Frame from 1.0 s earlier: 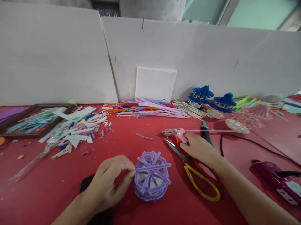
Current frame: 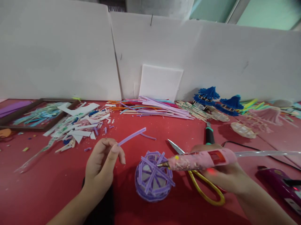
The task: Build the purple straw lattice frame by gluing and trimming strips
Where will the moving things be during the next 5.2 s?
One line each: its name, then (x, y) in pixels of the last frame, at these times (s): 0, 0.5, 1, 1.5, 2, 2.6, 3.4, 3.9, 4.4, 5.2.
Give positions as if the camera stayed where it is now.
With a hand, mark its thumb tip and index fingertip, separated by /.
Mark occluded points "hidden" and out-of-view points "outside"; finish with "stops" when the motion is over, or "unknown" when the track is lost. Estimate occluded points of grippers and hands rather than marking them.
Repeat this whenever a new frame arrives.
pink hot glue gun: (203, 160) (196, 160) (196, 160) (196, 159) (196, 159) (196, 157) (180, 132) (175, 137) stops
purple straw strip: (131, 137) (132, 138) (132, 138) (132, 138) (133, 139) (133, 140) (152, 161) (154, 163) (156, 165) (156, 166)
left hand: (116, 146)/(117, 150) (116, 146)/(117, 150) (117, 146)/(117, 150) (117, 146)/(117, 150) (118, 147)/(118, 150) (117, 148)/(118, 151) (129, 162)/(130, 171) (133, 163)/(132, 176) (135, 164)/(134, 176) (135, 167)/(135, 176)
right hand: (197, 167)/(204, 172) (195, 169)/(206, 172) (194, 168)/(207, 171) (194, 168)/(209, 170) (198, 168)/(209, 170) (198, 165)/(208, 169) (182, 140)/(190, 147) (181, 145)/(180, 147) (175, 163)/(172, 165) (178, 162)/(170, 164)

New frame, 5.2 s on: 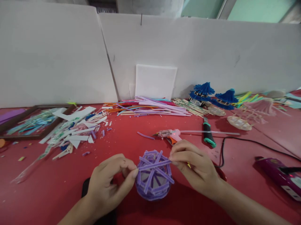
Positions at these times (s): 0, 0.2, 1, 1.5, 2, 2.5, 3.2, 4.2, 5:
pink hot glue gun: (171, 134) (171, 134) (171, 134) (171, 134) (171, 134) (171, 134) (171, 134) (171, 134) (180, 121)
purple straw lattice frame: (153, 176) (153, 176) (153, 176) (153, 176) (153, 176) (153, 176) (153, 176) (148, 170) (139, 164)
purple straw strip: (154, 165) (154, 165) (153, 167) (154, 168) (154, 169) (154, 170) (154, 170) (149, 165) (138, 152)
left hand: (134, 168)/(134, 177) (133, 169)/(134, 177) (132, 167)/(134, 175) (132, 169)/(134, 175) (131, 167)/(134, 174) (132, 168)/(135, 174) (131, 188)/(133, 150) (151, 186)/(145, 151) (148, 177)/(123, 137)
right hand: (175, 159)/(168, 163) (176, 158)/(168, 162) (180, 159)/(170, 166) (182, 161)/(170, 167) (180, 166)/(172, 170) (181, 169)/(171, 173) (183, 187)/(174, 162) (181, 157)/(174, 155) (182, 132)/(185, 131)

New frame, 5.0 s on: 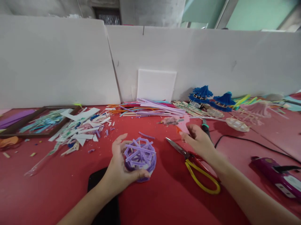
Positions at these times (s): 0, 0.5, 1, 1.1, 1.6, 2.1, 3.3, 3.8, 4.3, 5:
pink hot glue gun: (179, 122) (191, 141) (196, 174) (193, 178) (190, 177) (186, 176) (185, 174) stops
left hand: (149, 172)/(126, 136) (133, 145)/(136, 135) (141, 146)/(149, 147) (142, 147)/(149, 149) (143, 149)/(147, 151) (145, 148)/(148, 151) (148, 142)/(152, 143) (148, 143)/(152, 140) (143, 148)/(150, 148) (141, 150)/(147, 149)
right hand: (181, 132)/(184, 131) (185, 153)/(186, 157) (188, 177)/(182, 166) (190, 177)/(182, 167) (189, 177)/(179, 166) (186, 174)/(177, 165) (184, 170)/(180, 167) (184, 169)/(180, 167) (186, 170)/(180, 170) (187, 173)/(180, 167)

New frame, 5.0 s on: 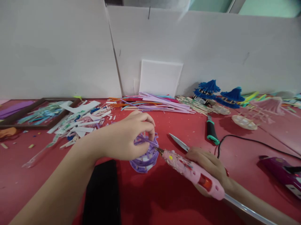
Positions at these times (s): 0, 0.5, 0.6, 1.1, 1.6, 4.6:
pink hot glue gun: (192, 172) (191, 172) (191, 172) (192, 171) (191, 172) (204, 152)
left hand: (144, 144)/(150, 144) (147, 141)/(152, 142) (144, 143)/(150, 144) (143, 143)/(149, 144) (152, 140)/(153, 138) (140, 161)/(129, 135)
right hand: (194, 171)/(185, 164) (191, 170)/(184, 162) (190, 170)/(183, 161) (192, 172)/(184, 162) (189, 168)/(183, 161) (197, 156)/(191, 150)

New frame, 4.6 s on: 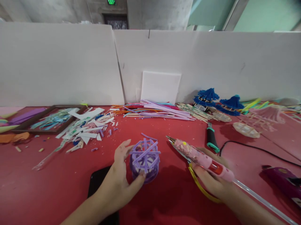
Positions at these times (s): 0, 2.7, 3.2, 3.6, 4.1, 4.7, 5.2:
pink hot glue gun: (202, 159) (198, 170) (203, 177) (195, 181) (192, 178) (188, 179) (189, 178)
left hand: (140, 167)/(130, 141) (140, 150)/(149, 147) (142, 152)/(149, 153) (140, 156)/(148, 158) (143, 155)/(149, 155) (145, 152)/(155, 143) (150, 151)/(150, 140)
right hand: (195, 163)/(189, 157) (190, 169)/(186, 166) (193, 177)/(185, 169) (190, 181)/(185, 175) (188, 177)/(180, 171) (187, 177)/(180, 175) (189, 179)/(183, 174)

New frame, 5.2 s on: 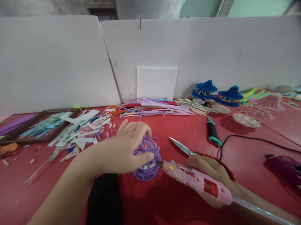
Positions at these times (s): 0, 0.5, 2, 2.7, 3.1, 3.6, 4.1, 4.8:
pink hot glue gun: (195, 180) (195, 180) (206, 184) (206, 182) (187, 143) (177, 124) (178, 126) (179, 128)
purple straw lattice frame: (146, 161) (145, 160) (144, 160) (143, 160) (143, 160) (143, 160) (143, 160) (152, 175)
left hand: (151, 154)/(149, 141) (150, 155)/(149, 142) (148, 143)/(147, 134) (142, 143)/(142, 129) (141, 126)/(142, 122) (124, 115)/(129, 122) (138, 137)/(134, 144) (143, 160)/(136, 172)
right hand: (196, 180)/(188, 176) (194, 177)/(188, 176) (212, 192)/(191, 170) (205, 180)/(191, 167) unknown

